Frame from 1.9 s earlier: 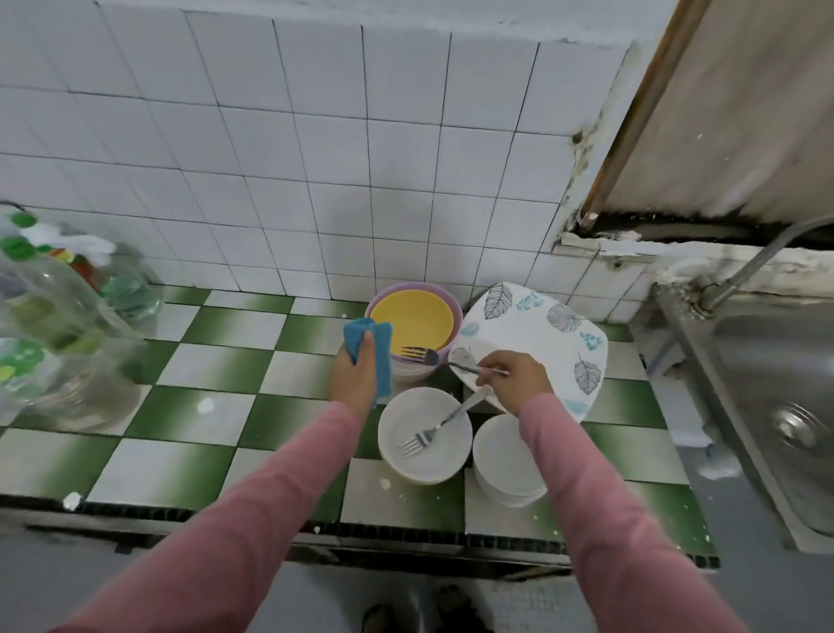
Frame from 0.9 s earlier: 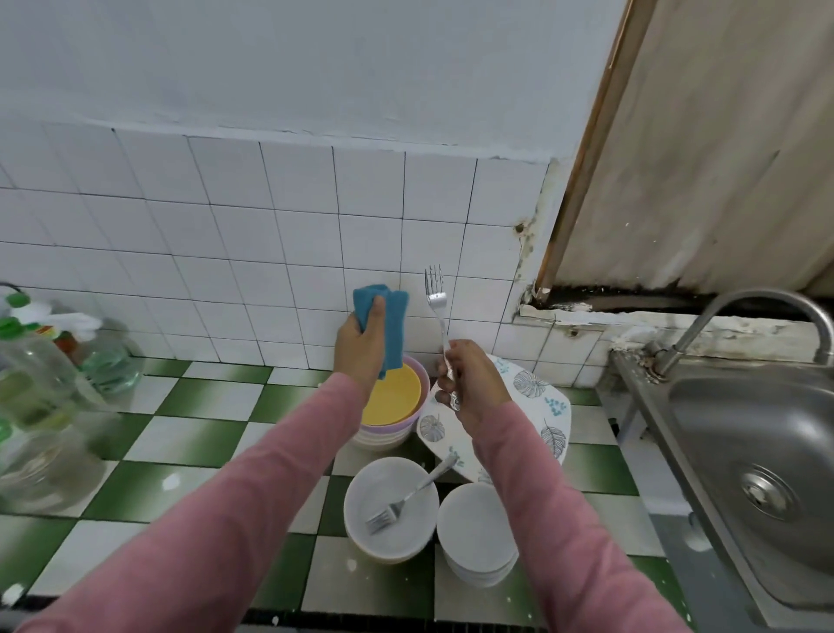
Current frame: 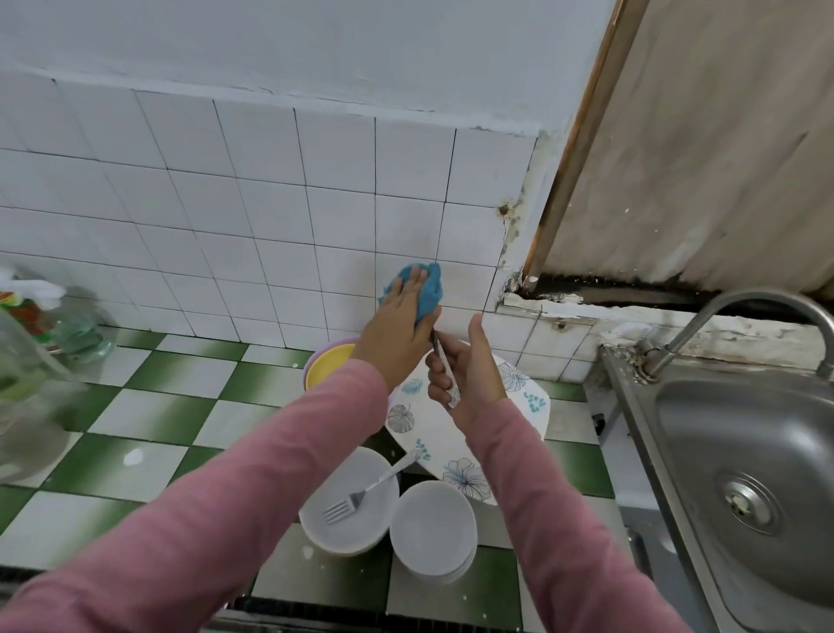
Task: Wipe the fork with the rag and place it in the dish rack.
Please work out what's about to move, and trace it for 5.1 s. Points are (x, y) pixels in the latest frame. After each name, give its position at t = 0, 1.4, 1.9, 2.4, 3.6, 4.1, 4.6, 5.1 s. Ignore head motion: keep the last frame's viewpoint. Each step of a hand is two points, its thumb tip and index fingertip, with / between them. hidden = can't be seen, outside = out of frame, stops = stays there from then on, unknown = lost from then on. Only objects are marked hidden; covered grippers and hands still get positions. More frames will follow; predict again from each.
blue rag: (424, 288) (427, 319) (411, 309) (424, 283) (405, 288) (393, 310) (374, 314) (427, 314)
metal fork: (438, 347) (437, 334) (446, 317) (431, 332) (416, 345) (428, 320) (423, 339) (458, 312)
left hand: (435, 305)/(419, 264) (432, 331)/(434, 296) (409, 288)/(412, 299) (429, 294)/(428, 273) (412, 299)/(407, 267) (390, 299)/(398, 308) (361, 283)/(371, 294) (433, 330)/(433, 299)
right hand: (473, 312)/(421, 338) (459, 326)/(425, 325) (445, 332)/(433, 317) (429, 320)/(412, 321) (433, 328)/(402, 319) (428, 318)/(416, 308) (410, 334)/(411, 333) (437, 295)/(412, 321)

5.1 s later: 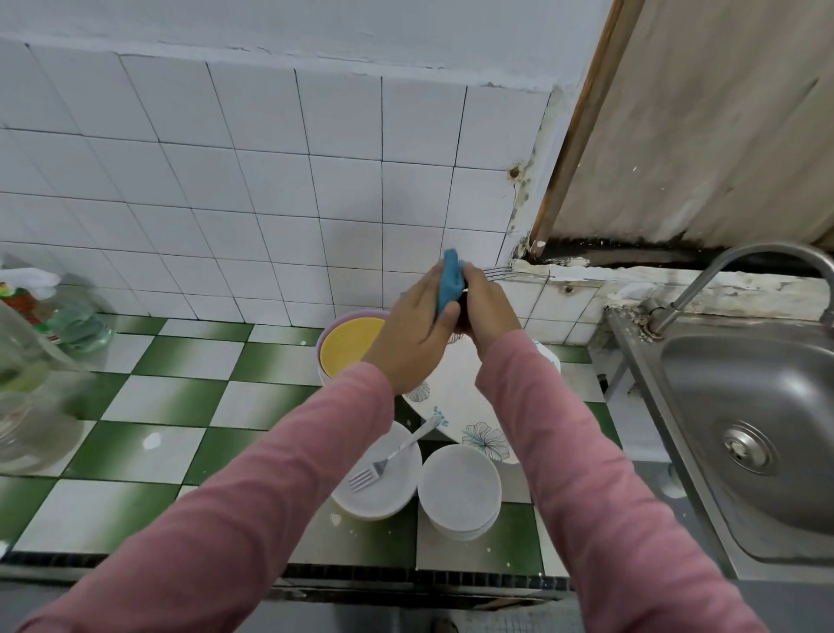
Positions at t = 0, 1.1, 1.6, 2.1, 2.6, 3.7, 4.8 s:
blue rag: (451, 281) (447, 317) (429, 325) (404, 345) (398, 331) (413, 323) (407, 312)
metal fork: (480, 278) (469, 295) (465, 296) (456, 305) (439, 324) (426, 305) (449, 313)
left hand: (460, 296)/(454, 266) (445, 307)/(441, 315) (422, 316)/(419, 323) (393, 338)/(396, 344) (394, 296)/(397, 314) (399, 293)/(412, 299) (390, 283)/(409, 294)
right hand: (458, 262)/(433, 289) (462, 275)/(473, 305) (472, 269)/(467, 286) (464, 294)/(455, 296) (434, 304)/(422, 322) (441, 317)/(423, 281) (447, 310)/(458, 306)

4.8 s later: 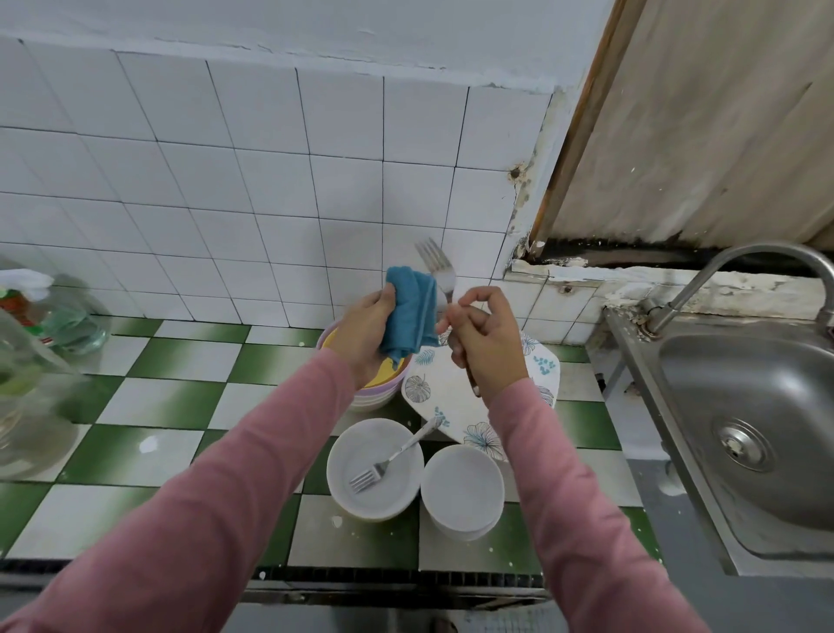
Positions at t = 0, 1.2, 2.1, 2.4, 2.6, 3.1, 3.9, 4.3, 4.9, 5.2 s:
blue rag: (410, 312) (572, 379) outside outside outside outside outside outside (593, 621) (478, 558)
metal fork: (453, 313) (646, 387) outside outside outside outside hidden hidden hidden hidden
left hand: (394, 283)/(412, 295) (581, 363)/(577, 357) outside outside outside outside outside outside (594, 624)/(585, 613) (476, 560)/(467, 549)
right hand: (452, 310)/(463, 306) (642, 381)/(636, 378) outside outside outside outside outside outside (639, 560)/(618, 529) (524, 492)/(507, 471)

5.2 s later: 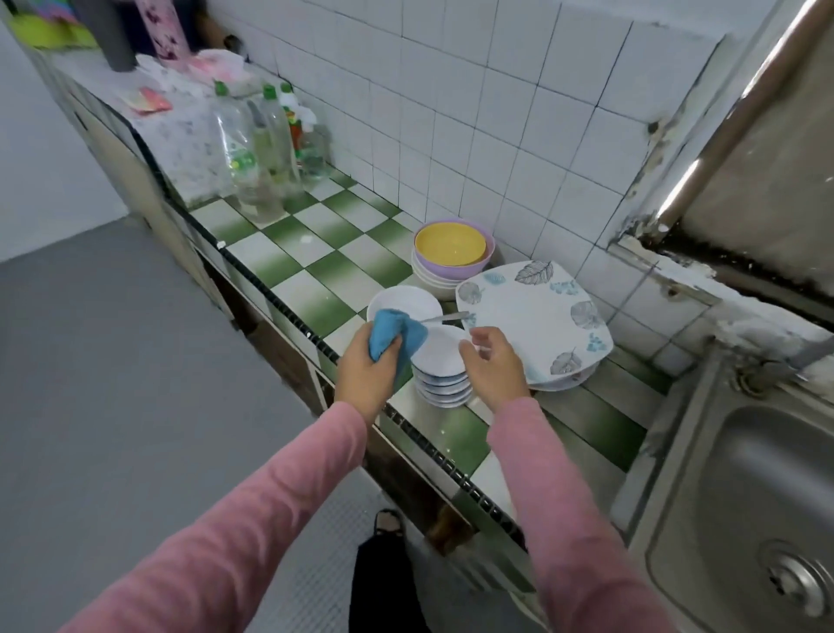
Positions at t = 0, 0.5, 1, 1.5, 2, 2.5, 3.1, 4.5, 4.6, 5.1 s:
blue rag: (396, 337) (393, 264) (394, 259) (389, 262) (395, 248) (396, 219) (439, 166) (494, 203) (489, 190) (487, 177)
metal fork: (434, 320) (434, 320) (420, 318) (421, 307) (442, 288) (461, 229) (466, 177) (481, 214) (474, 222) (476, 220)
left hand: (394, 335)/(394, 326) (390, 252)/(390, 249) (392, 245)/(391, 246) (388, 250)/(388, 253) (394, 238)/(394, 237) (396, 208)/(395, 208) (440, 149)/(439, 157) (498, 173)/(501, 182) (494, 162)/(491, 170) (481, 159)/(481, 159)
right hand: (462, 344)/(466, 334) (444, 307)/(446, 305) (448, 314)/(445, 309) (444, 306)/(440, 300) (463, 309)/(454, 302) (460, 265)/(459, 257) (442, 218)/(445, 201) (470, 245)/(454, 245) (469, 247)/(452, 250) (477, 242)/(462, 243)

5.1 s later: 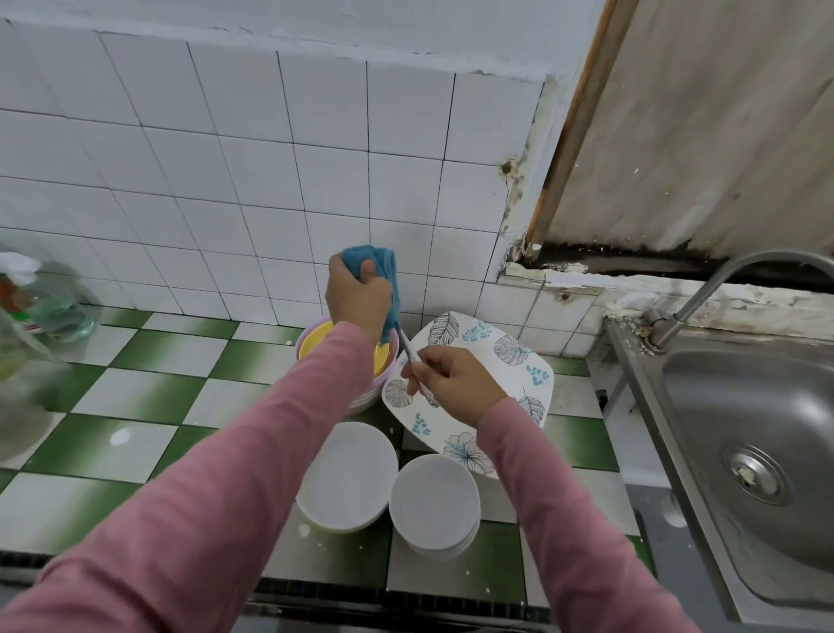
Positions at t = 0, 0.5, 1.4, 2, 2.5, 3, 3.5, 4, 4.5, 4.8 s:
blue rag: (378, 277) (367, 285) (415, 314) (412, 335) (436, 336) (421, 359) (410, 370) (381, 368) (379, 337) (393, 315)
metal fork: (404, 339) (403, 331) (415, 307) (405, 335) (452, 311) (452, 340) (442, 355) (439, 355) (440, 334) (440, 346)
left hand: (363, 261)/(358, 258) (359, 269)/(351, 263) (398, 292)/(418, 291) (407, 317)/(406, 316) (438, 323)/(436, 325) (419, 355)/(417, 350) (410, 372)/(410, 363) (382, 349)/(389, 350) (379, 318)/(383, 311) (387, 300)/(392, 292)
right hand: (417, 362)/(405, 376) (430, 356)/(414, 365) (432, 339)/(429, 340) (445, 297)/(444, 295) (461, 262)/(452, 279) (483, 300)/(470, 315) (480, 316)/(464, 331) (494, 331)/(474, 324) (488, 304)/(472, 302) (480, 312)/(468, 307)

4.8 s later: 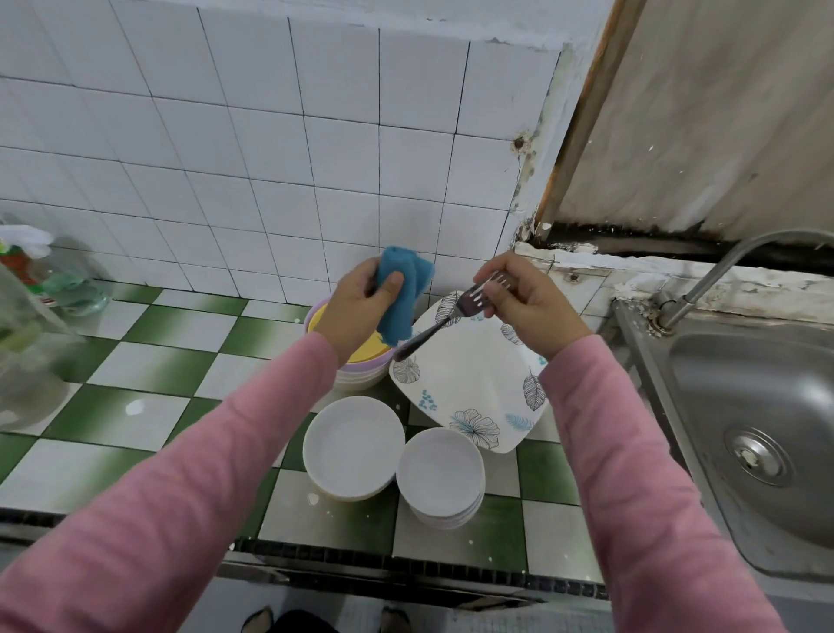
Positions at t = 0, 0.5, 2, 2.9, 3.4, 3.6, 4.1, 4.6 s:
blue rag: (403, 288) (446, 316) (405, 312) (459, 324) (635, 393) (730, 463) outside outside
metal fork: (450, 318) (463, 296) (441, 327) (532, 319) (755, 419) outside outside outside
left hand: (397, 272)/(402, 266) (446, 322)/(448, 305) (397, 286)/(390, 274) (503, 287)/(469, 296) (679, 354)/(653, 350) (771, 420)/(744, 413) outside outside
right hand: (489, 286)/(478, 280) (463, 290)/(452, 287) (454, 346)/(448, 357) (524, 321)/(513, 314) (746, 412)/(728, 417) outside outside outside

